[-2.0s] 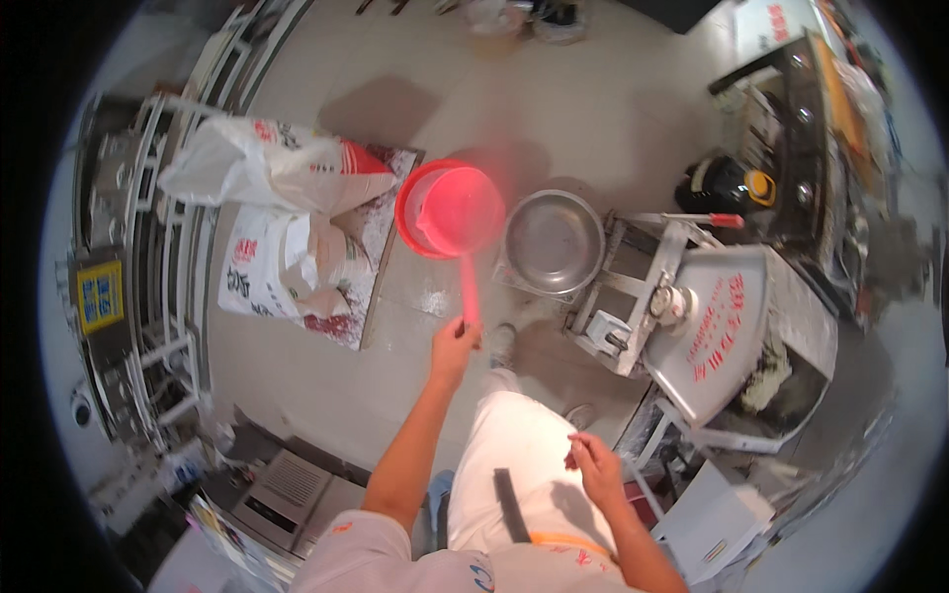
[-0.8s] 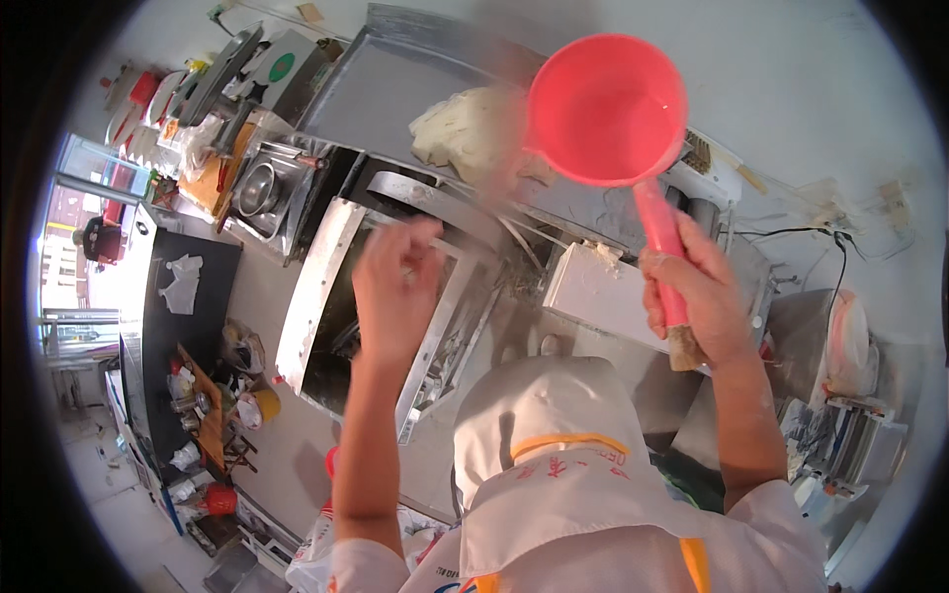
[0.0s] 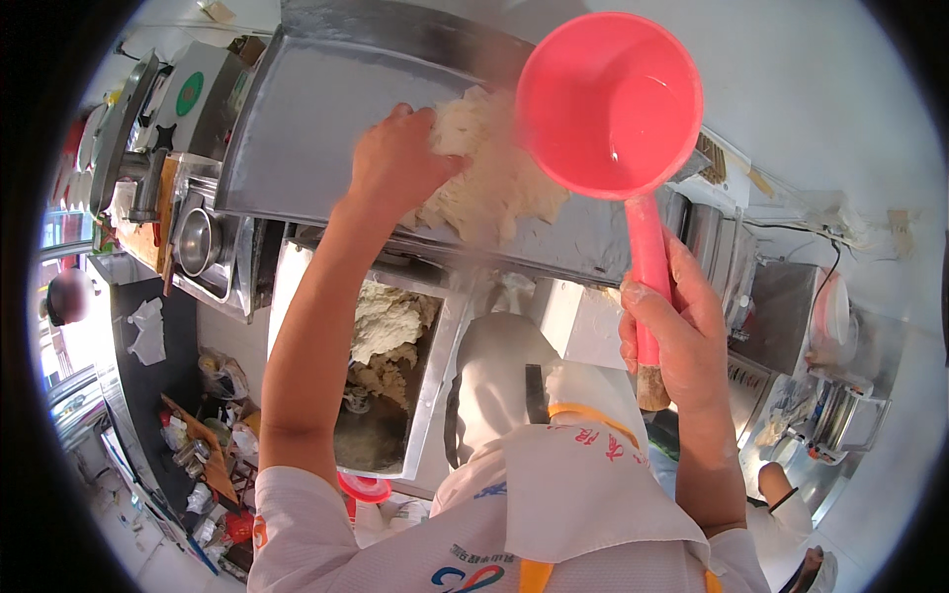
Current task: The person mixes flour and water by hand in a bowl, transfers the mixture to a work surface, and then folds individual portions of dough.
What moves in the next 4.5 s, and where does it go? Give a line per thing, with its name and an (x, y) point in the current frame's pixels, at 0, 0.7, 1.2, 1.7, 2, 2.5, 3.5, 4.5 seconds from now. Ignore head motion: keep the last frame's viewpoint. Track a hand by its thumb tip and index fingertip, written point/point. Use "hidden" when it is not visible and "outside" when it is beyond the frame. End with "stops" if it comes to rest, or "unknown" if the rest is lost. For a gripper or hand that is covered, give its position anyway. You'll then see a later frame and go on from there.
pink plastic ladle: (614, 126) (581, 118) (571, 116) (655, 115) (704, 150) (760, 206) (432, 511) (365, 496)
lump of rough dough: (486, 166) (469, 170) (463, 173) (480, 168) (513, 174) (559, 175) (480, 515) hidden
left hand: (462, 160)/(430, 136) (464, 159)/(434, 137) (465, 156)/(433, 134) (437, 208)/(409, 133) (442, 186)/(424, 133) (497, 179)/(487, 131) (512, 502)/(507, 502) unknown
right hand: (637, 289)/(636, 226) (601, 288)/(614, 218) (598, 280)/(605, 219) (684, 300)/(668, 232) (712, 328)/(696, 263) (750, 359)/(741, 294) (546, 545)/(510, 503) (382, 494)/(385, 490)

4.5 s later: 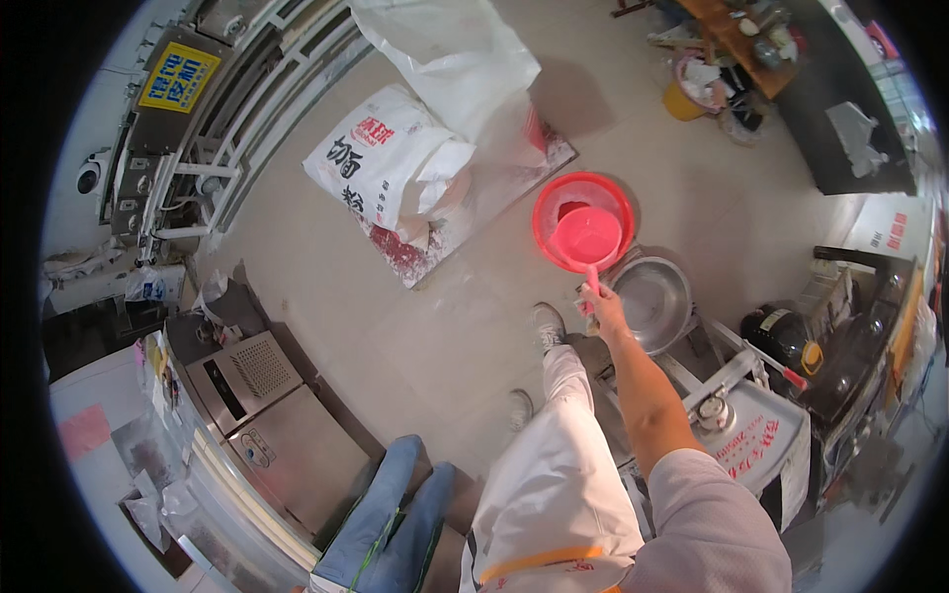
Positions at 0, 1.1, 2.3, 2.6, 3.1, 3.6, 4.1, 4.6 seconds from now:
right hand: (583, 287)/(581, 288) (579, 306)/(576, 304) (172, 434)/(176, 432) (176, 456)/(178, 450) (198, 499)/(196, 498) (192, 497)/(192, 497) (193, 489)/(193, 488) (183, 493)/(188, 492)

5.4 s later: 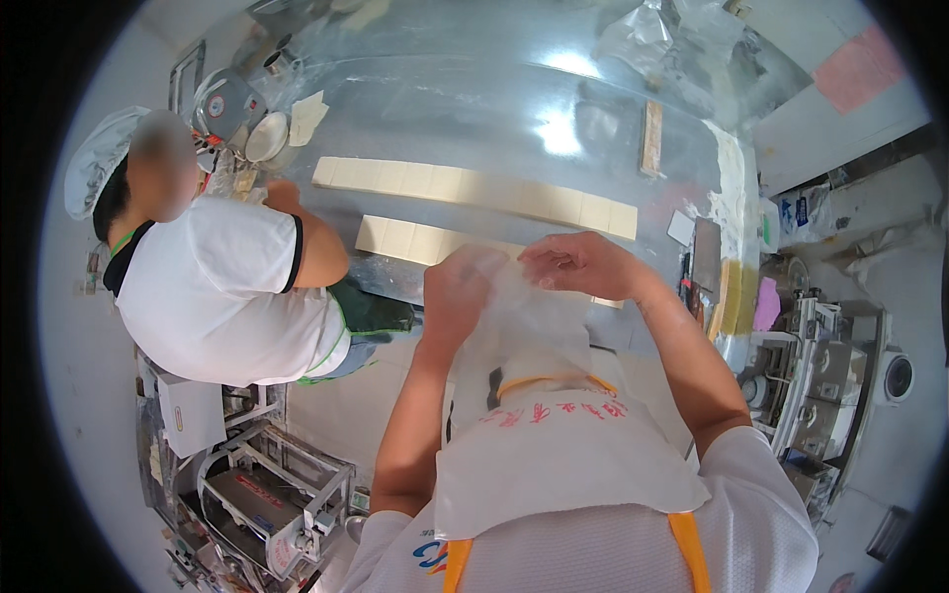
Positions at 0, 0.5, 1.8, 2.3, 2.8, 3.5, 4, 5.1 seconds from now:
clear plastic bag: (522, 308) (550, 305) (547, 283) (548, 307) (547, 318) (522, 324) (561, 310) (581, 337)
left hand: (488, 267)/(498, 260) (488, 261)/(510, 272) (539, 296)/(539, 296) (485, 284)/(490, 286) (513, 277)/(509, 278) (457, 283)/(463, 279) (490, 276)/(486, 287) (530, 335)/(525, 342)
right hand: (543, 276)/(530, 268) (547, 279)/(541, 282) (542, 303)/(550, 298) (591, 291)/(591, 289) (573, 309)/(563, 282) (593, 307)/(576, 296) (609, 311)/(604, 295) (627, 326)/(620, 320)

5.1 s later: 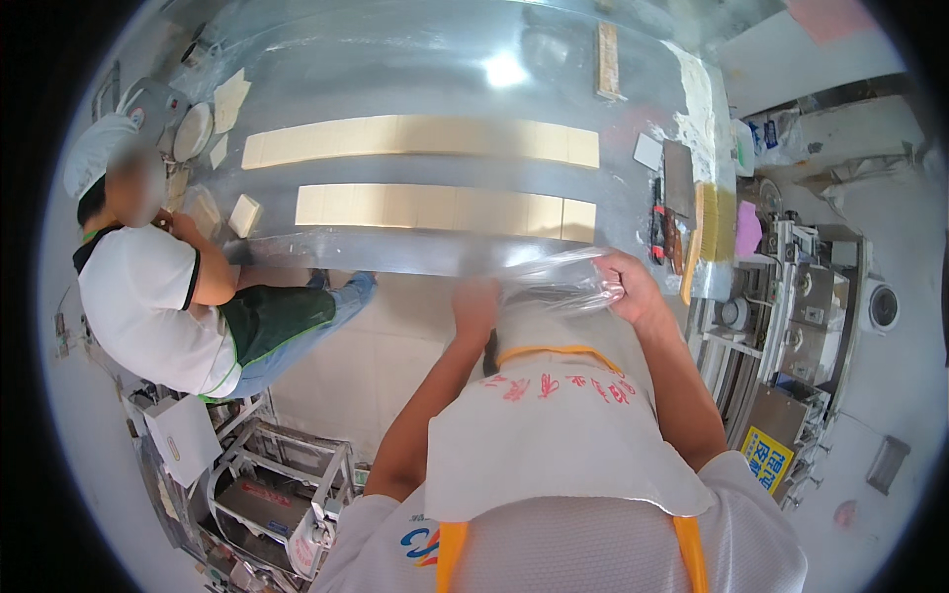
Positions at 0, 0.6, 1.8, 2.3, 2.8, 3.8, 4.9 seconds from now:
clear plastic bag: (552, 282) (619, 245) (642, 219) (642, 219) (642, 219) (642, 219) (616, 213)
stack of square dough wrappers: (578, 221) (578, 221) (590, 213) (568, 266) (547, 295) (567, 294) (699, 254)
left hand: (496, 285)/(492, 292) (590, 246)/(583, 266) (593, 291)/(589, 288) (562, 286)/(564, 282) (539, 306)/(534, 292) (570, 291)/(558, 287) (574, 218)/(575, 209)
right hand: (602, 264)/(593, 258) (640, 218)/(648, 200) (603, 206)/(595, 195) (567, 257)/(562, 242) (581, 242)/(574, 242) (569, 233)/(530, 278) (704, 247)/(704, 239)

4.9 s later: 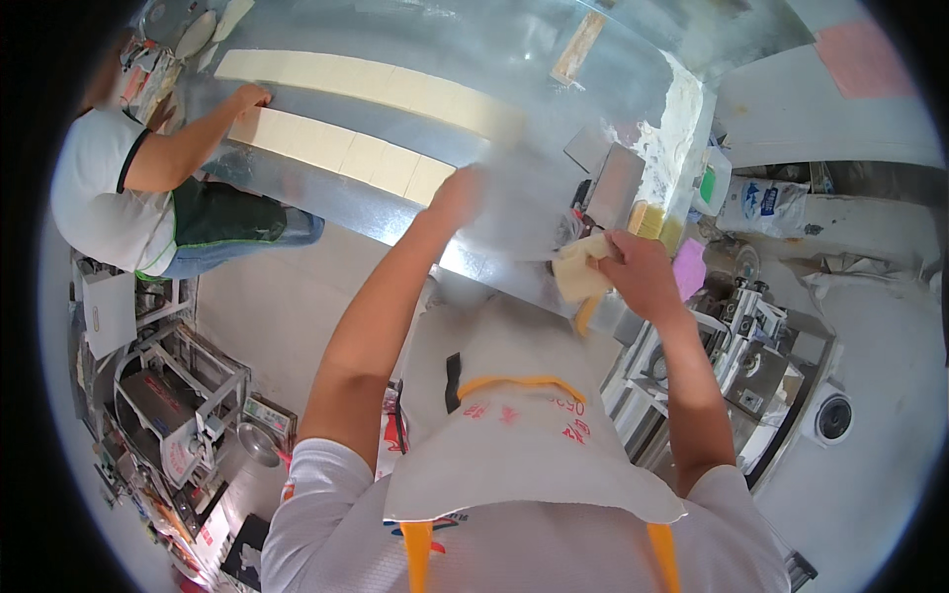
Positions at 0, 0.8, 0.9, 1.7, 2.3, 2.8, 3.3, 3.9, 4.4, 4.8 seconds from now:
clear plastic bag: (519, 205) (515, 210) (514, 211) (502, 200) (502, 200) (502, 200) (502, 200) (509, 208) (514, 232) (509, 238)
stack of square dough wrappers: (581, 268) (495, 210) (494, 208) (500, 200) stops
stack of square dough wrappers: (435, 180) (435, 180) (435, 180) (426, 175) (402, 278) (344, 269) (434, 280) (559, 158) (547, 197) (505, 249)
left hand: (474, 199)/(480, 190) (495, 204)/(499, 205) (493, 202)/(497, 202) (427, 274)/(431, 280) (389, 277)/(393, 270) (347, 261)/(344, 263) (422, 277)/(417, 280) (544, 260)/(547, 234) (526, 290)/(533, 275) (463, 221)/(507, 213)
right hand: (598, 265)/(605, 257) (499, 198)/(496, 186) (498, 196)/(495, 185) (437, 168)/(440, 160) (432, 256)/(432, 243) (474, 236)/(469, 234) (445, 271)/(429, 270) (575, 155)/(573, 140) (565, 195)/(565, 174) (521, 241)/(520, 235)

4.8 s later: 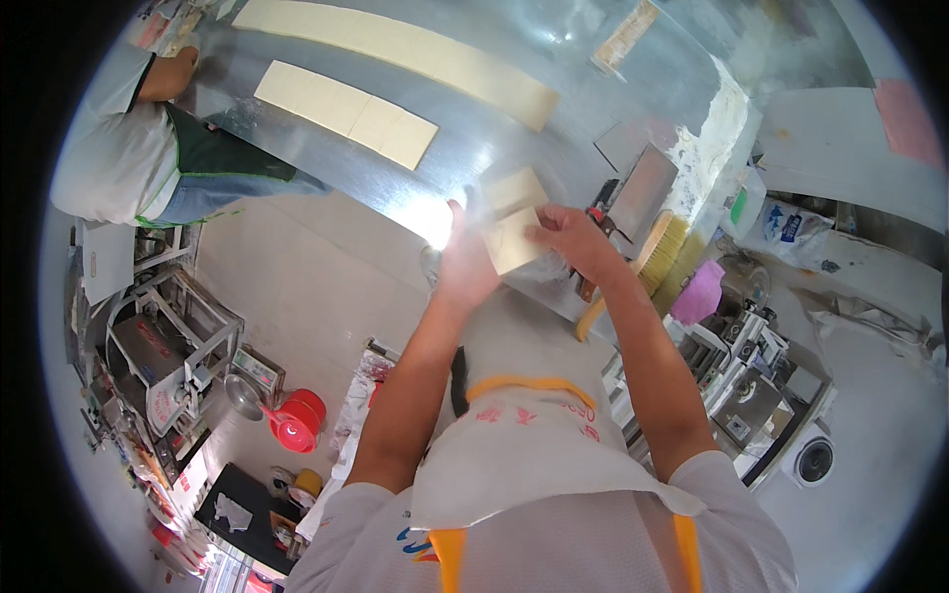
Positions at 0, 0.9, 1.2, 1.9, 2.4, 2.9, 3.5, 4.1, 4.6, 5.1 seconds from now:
stack of square dough wrappers: (513, 240) (525, 234) (525, 231) (534, 230) (534, 230) (534, 230) (534, 230) (534, 230) (534, 230) hidden
stack of square dough wrappers: (411, 141) (411, 141) (411, 141) (409, 142) (363, 228) (343, 174) (427, 213) (578, 217) (525, 258) (509, 229)
left hand: (471, 204)/(520, 201) (528, 234)/(508, 244) (522, 232)/(508, 238) (378, 240)/(383, 244) (352, 225)/(362, 213) (342, 175)/(320, 188) (417, 207)/(411, 204) (453, 262)/(458, 273) (484, 226)/(520, 229) (501, 224)/(499, 211)
right hand: (531, 232)/(531, 225) (549, 213)/(554, 196) (543, 209)/(541, 188) (420, 138)/(424, 130) (415, 215)/(419, 208) (473, 215)/(470, 210) (463, 167)/(409, 173) (592, 217)/(603, 210) (524, 262)/(532, 239) (524, 220)/(527, 216)

